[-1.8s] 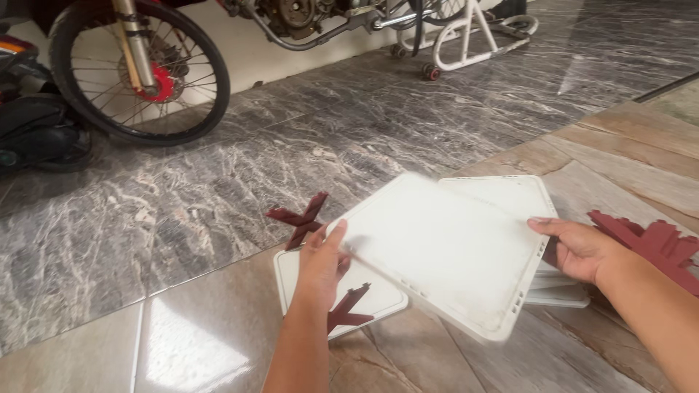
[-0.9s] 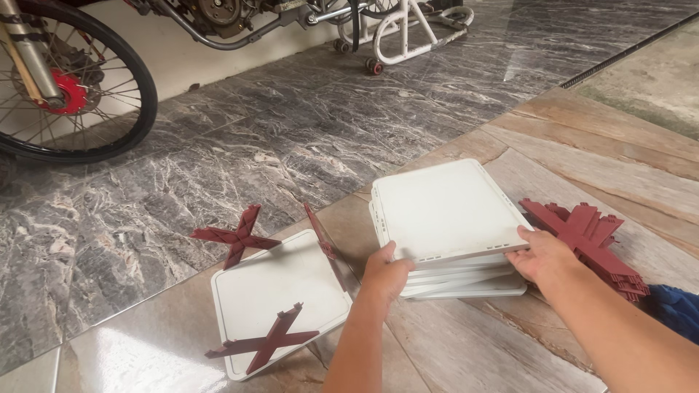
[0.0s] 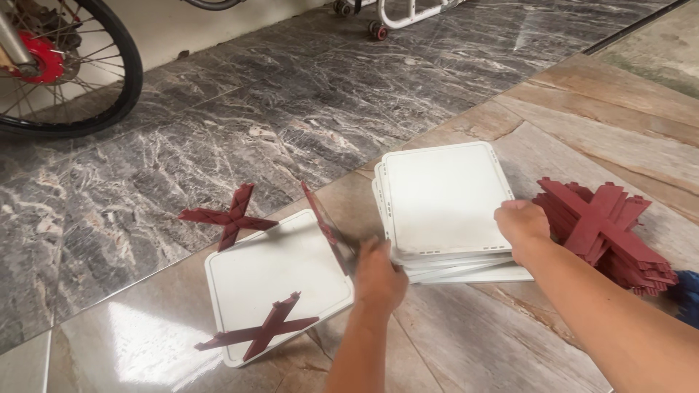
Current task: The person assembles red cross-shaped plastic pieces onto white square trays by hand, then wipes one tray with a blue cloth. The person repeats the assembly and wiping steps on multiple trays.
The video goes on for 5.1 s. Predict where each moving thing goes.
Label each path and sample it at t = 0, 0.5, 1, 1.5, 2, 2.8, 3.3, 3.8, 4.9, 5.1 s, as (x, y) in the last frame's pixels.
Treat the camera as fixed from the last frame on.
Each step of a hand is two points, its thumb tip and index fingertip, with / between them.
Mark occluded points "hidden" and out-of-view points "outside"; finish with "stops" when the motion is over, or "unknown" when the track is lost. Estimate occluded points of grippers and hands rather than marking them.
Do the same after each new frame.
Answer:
white square tray: (280, 285) (280, 285) (280, 285) (269, 273) (269, 274) (272, 266) (272, 276) (283, 284) stops
red cross-shaped plastic piece: (266, 331) (266, 331) (264, 312) (261, 309) (261, 306) (262, 310) (281, 221) (283, 272) (434, 192) (470, 188)
left hand: (395, 269)/(390, 246) (317, 277)/(308, 254) (274, 311)/(273, 311) (273, 303)/(274, 306) (273, 303)/(269, 306) (262, 321)/(258, 310) (288, 224)/(283, 219) (271, 271)/(274, 265) (413, 221)/(377, 162) (445, 246)/(426, 198)
right hand: (499, 216)/(501, 207) (418, 238)/(414, 229) (348, 303)/(335, 293) (358, 324)/(323, 301) (356, 322)/(320, 303) (306, 348)/(280, 324) (307, 348)/(296, 339) (353, 302)/(355, 301) (455, 221)/(442, 216) (486, 220)/(471, 214)

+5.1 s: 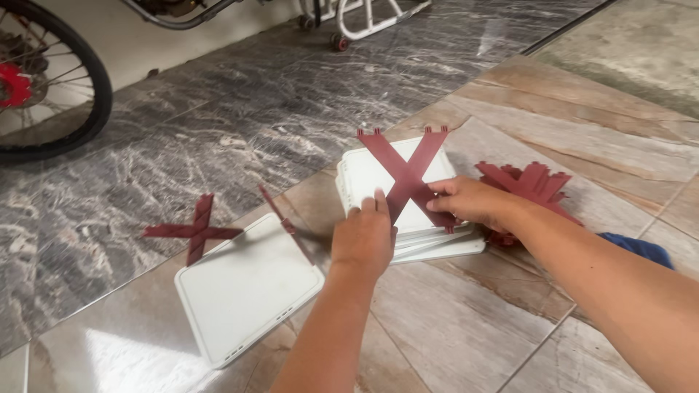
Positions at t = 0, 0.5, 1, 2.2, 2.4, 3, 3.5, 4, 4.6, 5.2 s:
white square tray: (249, 288) (249, 288) (249, 288) (249, 288) (249, 288) (249, 288) (249, 288) (249, 299) (282, 279) (272, 270)
red cross-shaped plastic piece: (408, 179) (453, 169) (484, 172) (520, 196) (520, 198) (533, 196) stops
red cross-shaped plastic piece: (286, 224) (286, 224) (286, 224) (286, 224) (286, 224) (286, 224) (292, 221) (293, 257) (279, 320) (280, 305)
left hand: (393, 233)/(375, 191) (450, 225)/(430, 190) (462, 238)/(452, 190) (469, 253)/(470, 215) (454, 259)/(449, 222) (361, 258)/(356, 228) (316, 262)/(307, 231) (295, 257)/(286, 255) (267, 312)/(267, 309) (284, 300)/(286, 297)
right hand: (427, 208)/(417, 204) (477, 210)/(475, 179) (506, 206)/(509, 180) (541, 209)/(546, 188) (530, 201)/(531, 183) (469, 210)/(455, 195) (443, 219)/(430, 208) (421, 223)/(408, 214) (373, 263)/(362, 253) (352, 309)/(320, 296)

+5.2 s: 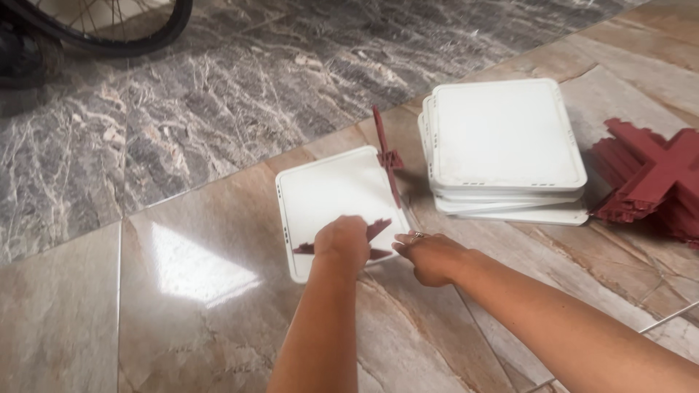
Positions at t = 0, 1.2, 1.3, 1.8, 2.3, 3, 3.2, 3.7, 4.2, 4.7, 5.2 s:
white square tray: (342, 210) (334, 203) (335, 202) (331, 197) (331, 197) (330, 200) (326, 196) (342, 202) (337, 218) stops
red cross-shaped plastic piece: (352, 245) (348, 233) (347, 232) (344, 230) (344, 230) (344, 236) (339, 230) (360, 175) (373, 205) (406, 192) (480, 132)
left hand: (361, 241)/(362, 237) (358, 230)/(356, 222) (351, 229)/(350, 223) (338, 231)/(336, 225) (339, 242)/(337, 229) (330, 241)/(331, 241) (330, 224)/(328, 224) (348, 184)/(344, 178) (365, 230)/(354, 209) (385, 218)/(376, 194) (454, 169)/(450, 101)
right hand: (429, 262)/(394, 243) (424, 268)/(393, 228) (418, 269)/(396, 233) (376, 276)/(348, 256) (378, 271)/(346, 257) (370, 281)/(341, 258) (368, 276)/(341, 258) (386, 282)/(355, 256) (421, 202)/(411, 172) (447, 201)/(431, 170) (519, 165)/(515, 129)

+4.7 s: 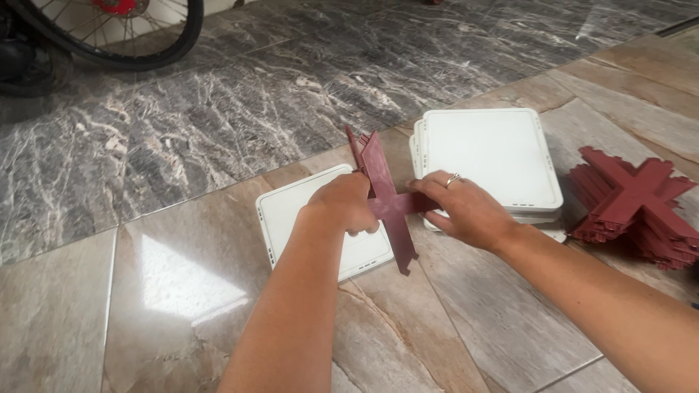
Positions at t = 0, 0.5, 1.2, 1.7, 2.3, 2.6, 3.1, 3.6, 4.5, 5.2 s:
white square tray: (322, 227) (322, 227) (322, 227) (322, 227) (322, 227) (322, 227) (322, 227) (322, 227) (327, 221) (323, 206)
red cross-shaped plastic piece: (389, 205) (456, 154) (523, 140) (580, 126) (606, 176) (604, 197) (624, 195) stops
red cross-shaped plastic piece: (356, 153) (356, 153) (356, 153) (356, 153) (356, 153) (356, 153) (356, 153) (356, 153) (374, 174) (351, 219)
left hand: (368, 229)/(360, 206) (434, 185)/(430, 122) (487, 214)/(502, 164) (551, 214)/(544, 163) (610, 225)/(596, 183) (623, 221)/(602, 198) (569, 209)/(547, 197) (428, 183)/(416, 157) (370, 181)/(368, 171) (330, 211)/(334, 216)
right hand: (427, 215)/(412, 185) (494, 184)/(491, 151) (568, 174)/(571, 141) (633, 159)/(640, 125) (662, 206)/(668, 201) (659, 223)/(668, 216) (609, 152)/(609, 148) (510, 149)/(509, 128) (440, 171)/(429, 161) (407, 218)/(396, 210)

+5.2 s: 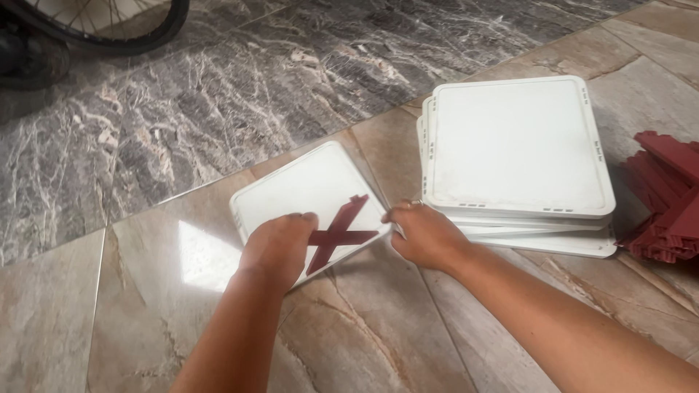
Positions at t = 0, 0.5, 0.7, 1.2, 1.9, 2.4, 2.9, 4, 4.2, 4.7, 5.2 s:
white square tray: (309, 213) (301, 212) (299, 212) (298, 209) (293, 213) (309, 196) (307, 199) (306, 199) (309, 200) (307, 196) (310, 194)
red cross-shaped plastic piece: (331, 237) (307, 247) (314, 241) (318, 236) (315, 239) (321, 229) (314, 231) (311, 231) (313, 232) (313, 227) (303, 219)
left hand: (300, 231)/(307, 236) (297, 244)/(302, 241) (307, 240)/(311, 237) (310, 241)/(315, 237) (305, 244)/(312, 242) (336, 254)/(355, 230) (359, 251)/(360, 249) (316, 289)/(320, 283) (276, 272)/(276, 260) (285, 267)/(289, 249) (297, 272)/(291, 244)
right hand: (398, 235)/(387, 223) (389, 282)/(366, 249) (384, 275)/(363, 242) (404, 271)/(365, 240) (394, 271)/(364, 240) (392, 255)/(371, 242) (396, 265)/(363, 237) (395, 276)/(363, 241) (388, 278)/(365, 242) (336, 258)/(344, 254) (304, 222)/(309, 219)

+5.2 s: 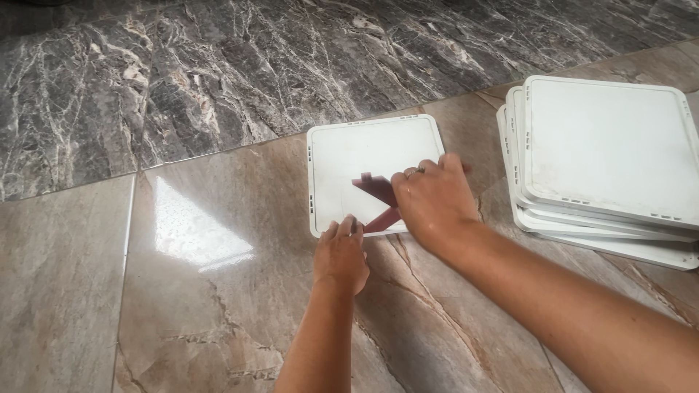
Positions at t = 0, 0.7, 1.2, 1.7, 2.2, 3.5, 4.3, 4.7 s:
white square tray: (378, 175) (384, 178) (379, 196) stops
red cross-shaped plastic piece: (406, 200) (415, 185) (494, 170) (578, 178) outside outside outside outside
left hand: (363, 256)/(356, 224) (354, 258)/(360, 227) (385, 239)/(376, 223) (512, 246)/(491, 198) (584, 218)/(591, 190) outside outside outside
right hand: (405, 203)/(409, 200) (422, 188)/(428, 192) (505, 166)/(510, 156) (596, 180)/(662, 98) outside outside outside outside

